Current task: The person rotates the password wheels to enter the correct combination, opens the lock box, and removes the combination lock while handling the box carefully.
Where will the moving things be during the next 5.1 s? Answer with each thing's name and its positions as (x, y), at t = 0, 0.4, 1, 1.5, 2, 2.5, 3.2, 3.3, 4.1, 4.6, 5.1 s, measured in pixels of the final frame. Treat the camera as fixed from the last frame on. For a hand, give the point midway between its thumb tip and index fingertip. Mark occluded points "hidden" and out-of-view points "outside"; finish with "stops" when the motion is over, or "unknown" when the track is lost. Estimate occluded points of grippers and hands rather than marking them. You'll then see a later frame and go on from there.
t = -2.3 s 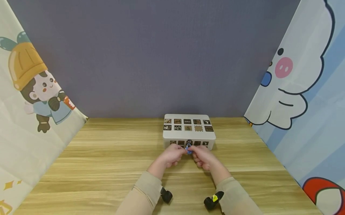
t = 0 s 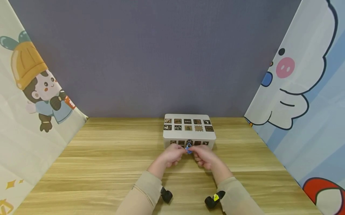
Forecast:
right hand: (190, 152) (189, 152) (189, 152) (189, 152) (189, 152) (189, 152) (190, 152) (190, 151) (193, 149) (196, 147) (196, 147)

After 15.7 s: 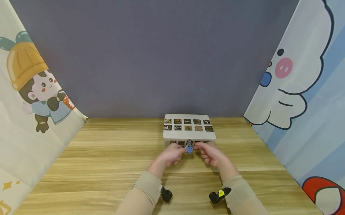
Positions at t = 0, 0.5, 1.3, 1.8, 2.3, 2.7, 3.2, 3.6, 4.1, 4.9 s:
right hand: (196, 148) (194, 151) (194, 153) (193, 152) (191, 153) (191, 153) (191, 153) (191, 153) (193, 152) (195, 148)

